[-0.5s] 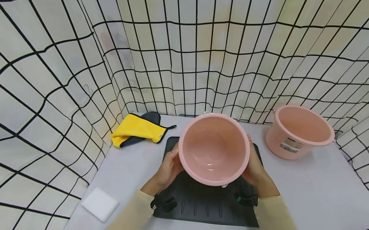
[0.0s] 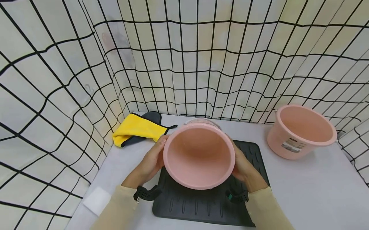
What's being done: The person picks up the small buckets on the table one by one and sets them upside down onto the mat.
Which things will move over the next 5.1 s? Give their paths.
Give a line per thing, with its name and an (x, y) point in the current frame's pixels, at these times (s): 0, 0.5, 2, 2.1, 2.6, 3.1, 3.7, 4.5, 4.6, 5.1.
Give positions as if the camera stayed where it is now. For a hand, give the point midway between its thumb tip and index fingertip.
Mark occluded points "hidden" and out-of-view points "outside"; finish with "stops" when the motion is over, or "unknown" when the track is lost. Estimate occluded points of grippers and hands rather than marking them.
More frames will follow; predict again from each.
small pink plastic bucket: (199, 154) (187, 152) (185, 150) (186, 150) (185, 151) stops
left hand: (165, 138) (158, 136) (163, 150) (163, 151) (162, 152) (164, 151) (165, 151) stops
right hand: (215, 135) (202, 134) (196, 142) (195, 144) (192, 149) (191, 151) (190, 157) (192, 163) (192, 164) (193, 158)

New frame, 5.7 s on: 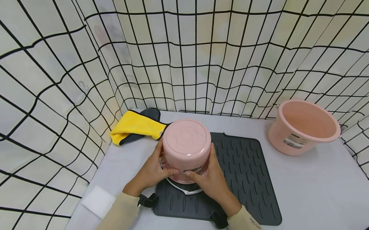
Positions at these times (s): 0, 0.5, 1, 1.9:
left hand: (166, 152) (168, 151) (166, 150) (213, 150)
right hand: (192, 156) (192, 157) (197, 157) (282, 139)

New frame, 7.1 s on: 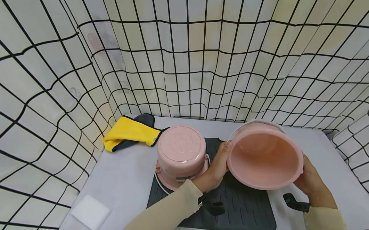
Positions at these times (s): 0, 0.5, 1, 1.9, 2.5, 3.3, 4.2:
small pink plastic bucket: (265, 156) (262, 158) (262, 153) (255, 163) (251, 162) stops
left hand: (225, 142) (223, 144) (224, 143) (231, 152) (231, 154) (221, 158) (224, 162)

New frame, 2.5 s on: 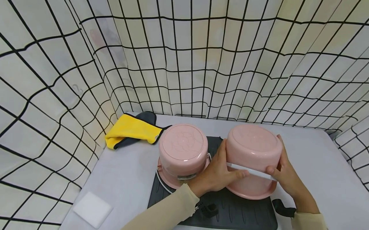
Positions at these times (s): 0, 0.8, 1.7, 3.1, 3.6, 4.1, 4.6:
left hand: (234, 154) (224, 157) (226, 161) (226, 157) (227, 160) (230, 171) unknown
right hand: (263, 150) (259, 153) (257, 157) (257, 157) (262, 155) (265, 157) unknown

